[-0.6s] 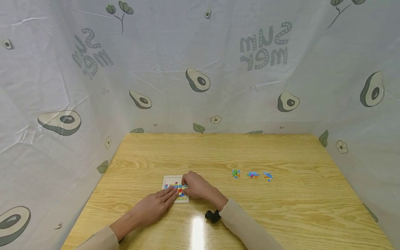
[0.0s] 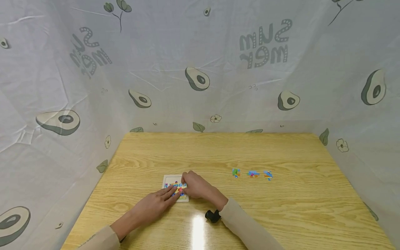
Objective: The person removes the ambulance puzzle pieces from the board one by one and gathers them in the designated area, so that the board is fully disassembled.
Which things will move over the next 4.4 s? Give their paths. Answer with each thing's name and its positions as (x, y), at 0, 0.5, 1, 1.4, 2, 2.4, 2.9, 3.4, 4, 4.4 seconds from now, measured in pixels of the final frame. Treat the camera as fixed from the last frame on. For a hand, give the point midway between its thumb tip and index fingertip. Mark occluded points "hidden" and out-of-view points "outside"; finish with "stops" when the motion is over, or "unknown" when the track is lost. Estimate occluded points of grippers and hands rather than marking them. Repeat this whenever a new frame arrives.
puzzle piece with a red dot and blue window: (181, 188) (181, 188) (183, 187) (192, 183) (210, 177) (224, 170) (242, 173) (259, 180) (268, 183) (270, 184)
right hand: (187, 188) (187, 187) (189, 185) (197, 180) (217, 173) (230, 166) (249, 169) (266, 177) (275, 180) (277, 182)

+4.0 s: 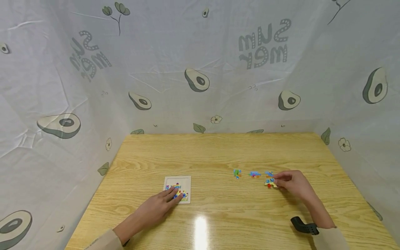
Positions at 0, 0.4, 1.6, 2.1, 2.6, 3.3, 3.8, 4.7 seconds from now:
right hand: (277, 181) (279, 182) (280, 184) (281, 180) (260, 161) (208, 169) (187, 183) (181, 188)

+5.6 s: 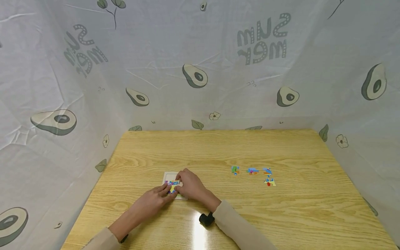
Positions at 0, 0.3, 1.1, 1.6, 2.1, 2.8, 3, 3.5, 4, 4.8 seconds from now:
yellow puzzle piece with a blue stripe and red tab: (175, 184) (175, 184) (174, 184) (174, 183) (172, 184) (179, 176) (182, 173) (195, 166) (212, 163) (244, 166)
right hand: (179, 185) (179, 184) (178, 181) (177, 182) (178, 182) (185, 173) (188, 170) (201, 164) (219, 161) (251, 164)

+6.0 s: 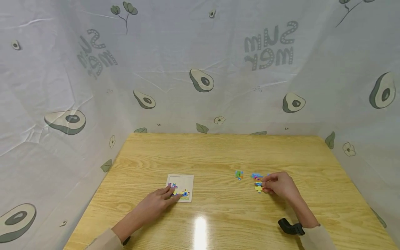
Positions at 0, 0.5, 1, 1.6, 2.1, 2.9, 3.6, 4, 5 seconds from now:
right hand: (266, 183) (266, 185) (266, 185) (265, 185) (257, 167) (208, 166) (182, 181) (180, 184) (180, 186)

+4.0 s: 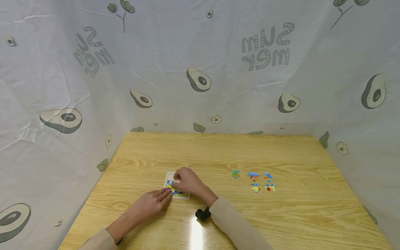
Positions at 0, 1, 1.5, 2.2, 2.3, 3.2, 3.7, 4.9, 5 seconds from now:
puzzle piece with a blue and white emblem: (170, 183) (170, 184) (170, 184) (170, 183) (170, 183) (174, 180) (185, 175) (231, 174) (233, 174)
left hand: (171, 197) (171, 205) stops
right hand: (177, 183) (177, 185) (177, 185) (177, 183) (177, 183) (181, 179) (191, 173) (237, 172) (240, 173)

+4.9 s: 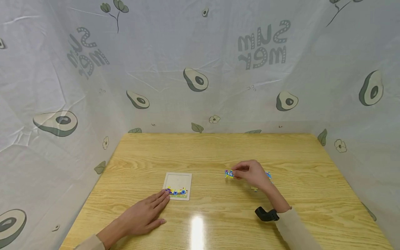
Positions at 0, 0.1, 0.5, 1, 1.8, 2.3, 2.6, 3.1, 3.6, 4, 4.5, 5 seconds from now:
puzzle piece with a blue and white emblem: (229, 174) (232, 174) (238, 180) (237, 182) stops
right hand: (236, 172) (239, 173) (245, 178) (243, 180) (242, 182) (243, 183) (243, 183) (242, 177) (222, 165) (196, 182) (187, 194) (188, 194)

